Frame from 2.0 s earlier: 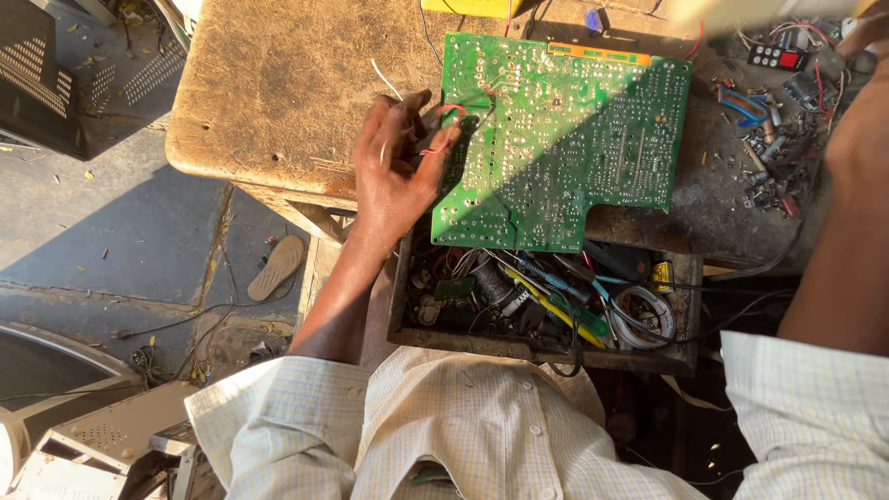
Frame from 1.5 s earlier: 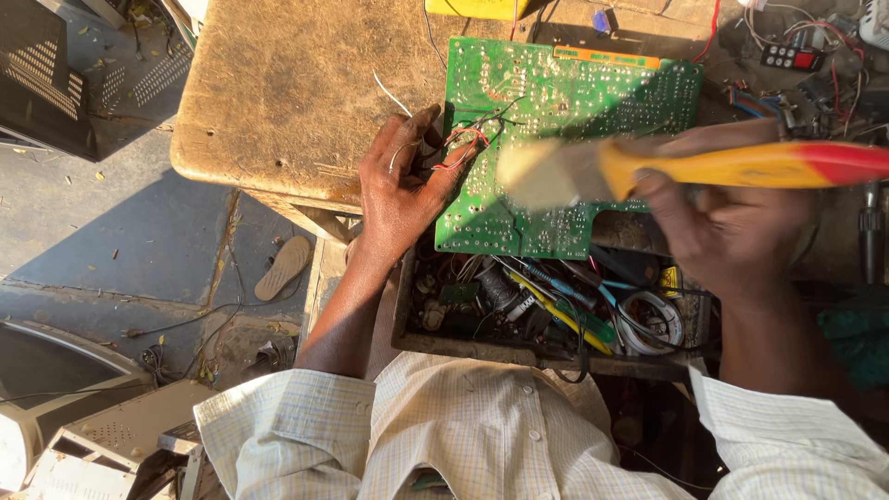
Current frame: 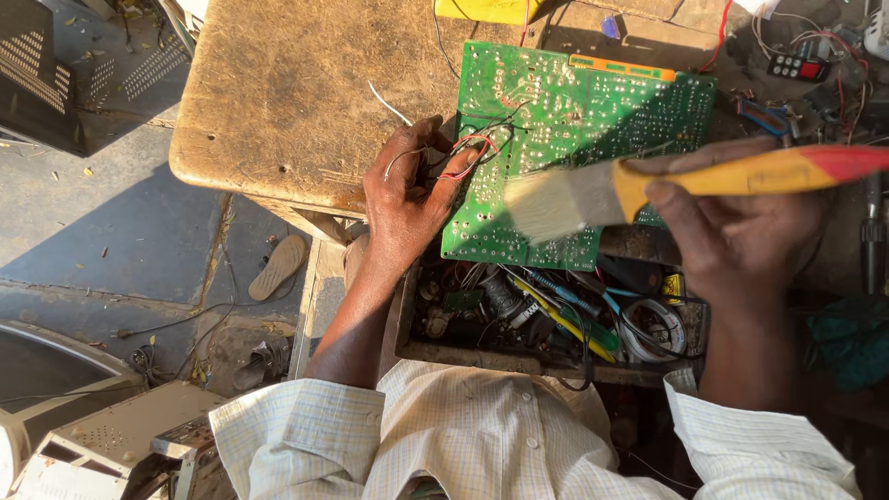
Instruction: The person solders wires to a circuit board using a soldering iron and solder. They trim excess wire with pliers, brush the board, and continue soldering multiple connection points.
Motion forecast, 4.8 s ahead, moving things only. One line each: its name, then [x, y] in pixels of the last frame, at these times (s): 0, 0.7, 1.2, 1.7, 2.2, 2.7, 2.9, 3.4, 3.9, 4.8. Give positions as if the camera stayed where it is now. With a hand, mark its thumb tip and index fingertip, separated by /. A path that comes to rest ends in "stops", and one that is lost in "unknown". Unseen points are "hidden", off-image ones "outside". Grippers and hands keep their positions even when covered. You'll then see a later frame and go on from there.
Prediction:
green circuit board: [575, 151] [577, 156] [581, 156] [583, 161] [587, 169] [595, 171] stops
bunch of red, white and black wires: [447, 147] [444, 149] [447, 151] [448, 151] [447, 154] [401, 155] [444, 229] [565, 299] [575, 311] [563, 315]
paintbrush with yellow and red handle: [667, 183] [809, 178] [687, 253] [776, 245] [773, 216] [578, 341] [565, 323] stops
left hand: [469, 158]/[438, 125] [470, 159]/[439, 123] [471, 159]/[440, 123] [468, 158]/[438, 122] [471, 158]/[441, 125] [440, 164]/[403, 125] [480, 245]/[459, 199] [579, 309]/[594, 298] [593, 332]/[597, 303] [585, 328]/[585, 312]
right hand: [699, 151]/[726, 137] [763, 199]/[802, 190] [750, 216]/[790, 209] [767, 242]/[808, 244] [758, 245]/[793, 241] [565, 342]/[564, 318] [550, 344]/[566, 311] [624, 305]/[650, 265] [623, 301]/[627, 293] [603, 318]/[608, 307]

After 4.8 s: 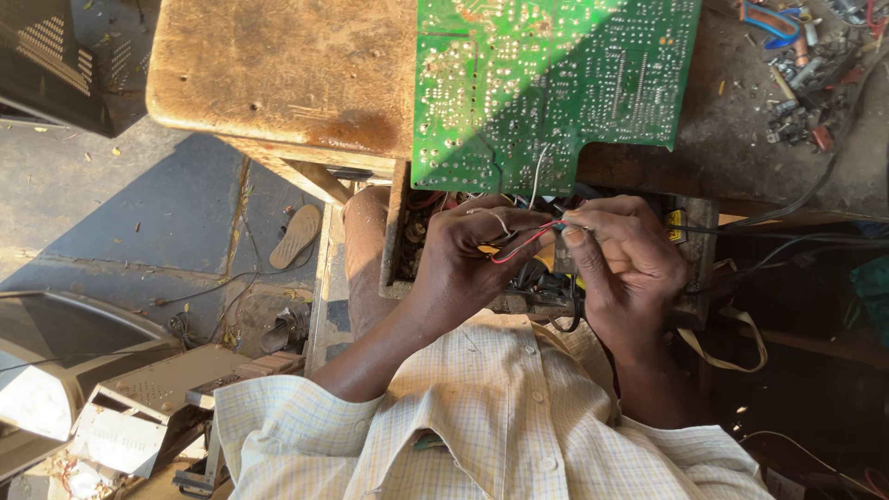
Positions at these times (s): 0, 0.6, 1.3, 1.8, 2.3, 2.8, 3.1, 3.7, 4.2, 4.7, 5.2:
green circuit board: [553, 71] [553, 71] [541, 77] [493, 62] [503, 58] [503, 58] [503, 58] [503, 58] [503, 58] [500, 59] [525, 53]
bunch of red, white and black wires: [528, 231] [523, 222] [400, 174] [333, 157] [417, 185] [503, 179] [505, 185] [534, 202] [451, 103] [484, 2] outside
small round yellow flux tin: hidden hidden hidden [678, 70] [666, 81] [596, 156] [567, 169] [552, 174] [695, 120] [672, 109] [672, 109]
left hand: [550, 242]/[549, 225] [534, 242]/[542, 229] [430, 183]/[430, 185] [372, 152]/[358, 125] [441, 184]/[437, 160] [535, 187]/[537, 170] [537, 191]/[537, 176] [536, 220]/[528, 183] [478, 128]/[474, 121] [492, 46]/[490, 33] [519, 18]/[520, 4]
right hand: [571, 233]/[575, 221] [586, 236]/[595, 209] [654, 133]/[690, 92] [604, 138]/[644, 97] [641, 102]/[694, 57] [583, 185]/[633, 138] [565, 188]/[595, 142] [559, 197]/[570, 160] [669, 144]/[722, 110] [577, 131]/[596, 87] [612, 117]/[623, 72]

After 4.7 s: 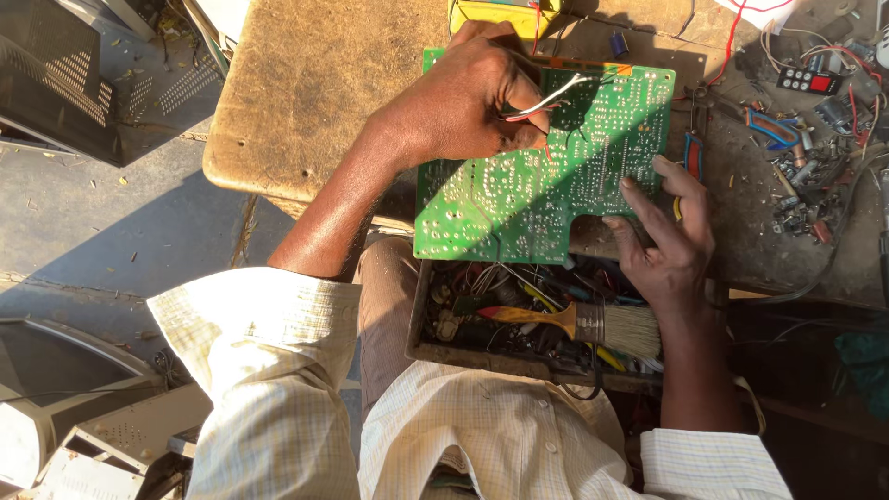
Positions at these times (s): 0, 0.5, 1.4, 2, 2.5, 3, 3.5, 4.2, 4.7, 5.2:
green circuit board: [545, 156] [564, 147] [559, 144] [553, 135] stops
bunch of red, white and black wires: [535, 110] [570, 87] [561, 113] [565, 109] [569, 109] [558, 124] [555, 127] [547, 135] [546, 129] [532, 134]
left hand: [538, 145]/[539, 135] [563, 122]/[564, 110] [544, 140]/[533, 125] [554, 132]/[533, 120] [568, 135]/[555, 116] [541, 144]/[532, 132] [543, 153]/[533, 143] [531, 151]/[529, 144] [530, 150]/[529, 142] [513, 155]/[519, 137]
right hand: [605, 217]/[626, 182] [637, 207]/[651, 171] [628, 204]/[649, 169] [582, 176]/[598, 153] [563, 150]/[572, 148] [560, 153]/[566, 150] [563, 151]/[565, 143] [799, 246]/[803, 233] unknown

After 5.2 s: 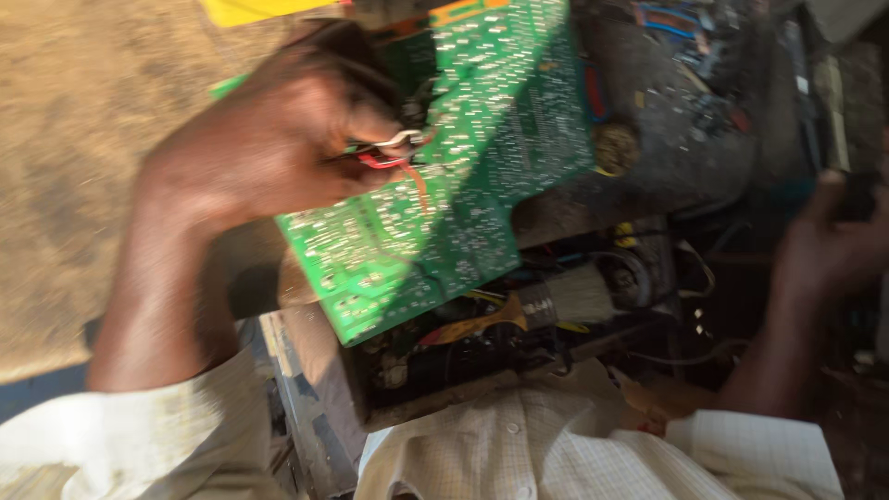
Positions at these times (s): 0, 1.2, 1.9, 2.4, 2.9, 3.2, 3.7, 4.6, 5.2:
bunch of red, white and black wires: [399, 153] [419, 139] [402, 153] [425, 136] stops
soldering iron with black handle: hidden hidden [848, 125] [783, 136] [722, 146] [668, 144] [655, 144] [647, 171] [647, 171]
left hand: [386, 189]/[384, 164] [405, 162]/[404, 159] [392, 192]/[405, 160] [408, 162]/[392, 156] [407, 165]/[391, 158] [409, 162]/[398, 158] [408, 158]/[395, 157] [404, 162]/[393, 158] [400, 163]/[387, 158]

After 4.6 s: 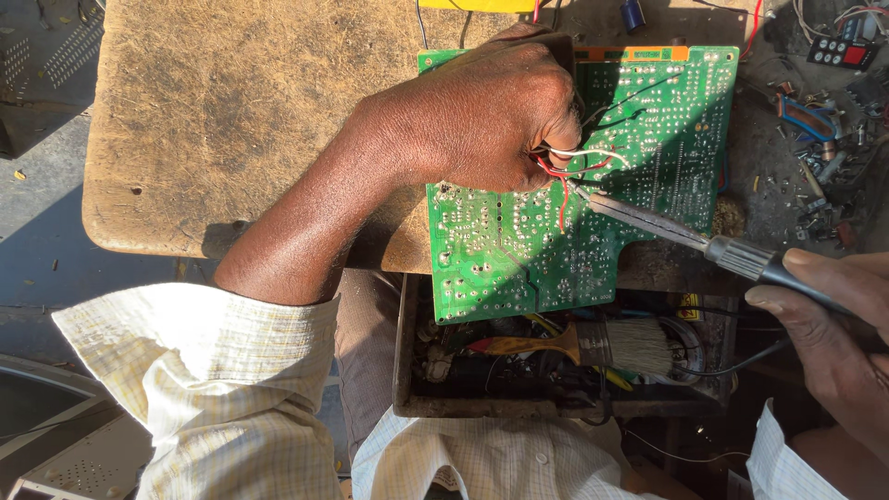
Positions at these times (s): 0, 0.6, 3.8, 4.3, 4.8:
soldering iron with black handle: [739, 257] [740, 256] [809, 272] [757, 277] [734, 273]
left hand: [537, 177]/[531, 170] [532, 177]/[525, 169] [546, 206]/[535, 180] [543, 206]/[539, 184] [538, 207]/[546, 185]
right hand: [765, 320]/[775, 278] [774, 296]/[781, 282] [840, 309]/[825, 325] [800, 324]/[789, 308] [773, 313]/[792, 307]

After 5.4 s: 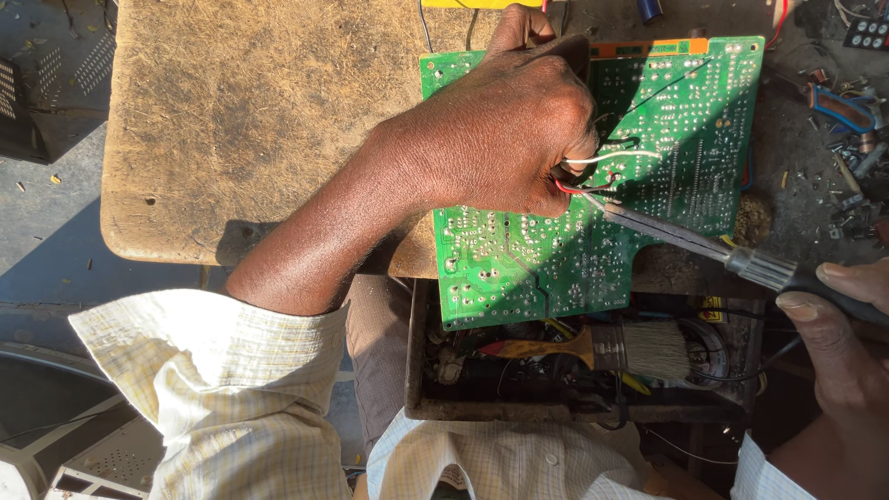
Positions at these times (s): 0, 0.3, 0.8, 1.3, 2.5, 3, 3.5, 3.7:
soldering iron with black handle: [760, 269] [759, 268] [767, 266] [769, 265] [764, 262] [824, 259] [826, 267] [827, 269]
right hand: [801, 309]/[822, 299] [803, 309]/[821, 301] [811, 314]/[832, 301] [811, 312]/[828, 300] [800, 295]/[820, 287] [856, 285]/[837, 281] unknown

